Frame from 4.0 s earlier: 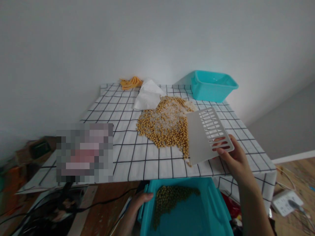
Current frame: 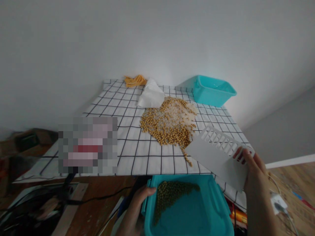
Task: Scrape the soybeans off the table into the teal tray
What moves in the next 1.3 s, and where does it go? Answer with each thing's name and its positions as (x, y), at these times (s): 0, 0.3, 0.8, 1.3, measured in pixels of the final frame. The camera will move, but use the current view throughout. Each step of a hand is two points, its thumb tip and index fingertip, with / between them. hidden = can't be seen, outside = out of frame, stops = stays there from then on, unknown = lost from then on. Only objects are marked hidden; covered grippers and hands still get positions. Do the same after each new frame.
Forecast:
white slotted plastic scraper: (220, 155) (218, 153) (212, 154) (217, 158)
small bunch of soybeans: (186, 153) (185, 154) (183, 159) hidden
left hand: (152, 212)/(152, 192) (146, 213)/(149, 193) stops
right hand: (244, 149)/(239, 154) (241, 148)/(235, 153) (235, 148)/(231, 151) (242, 151)/(237, 155)

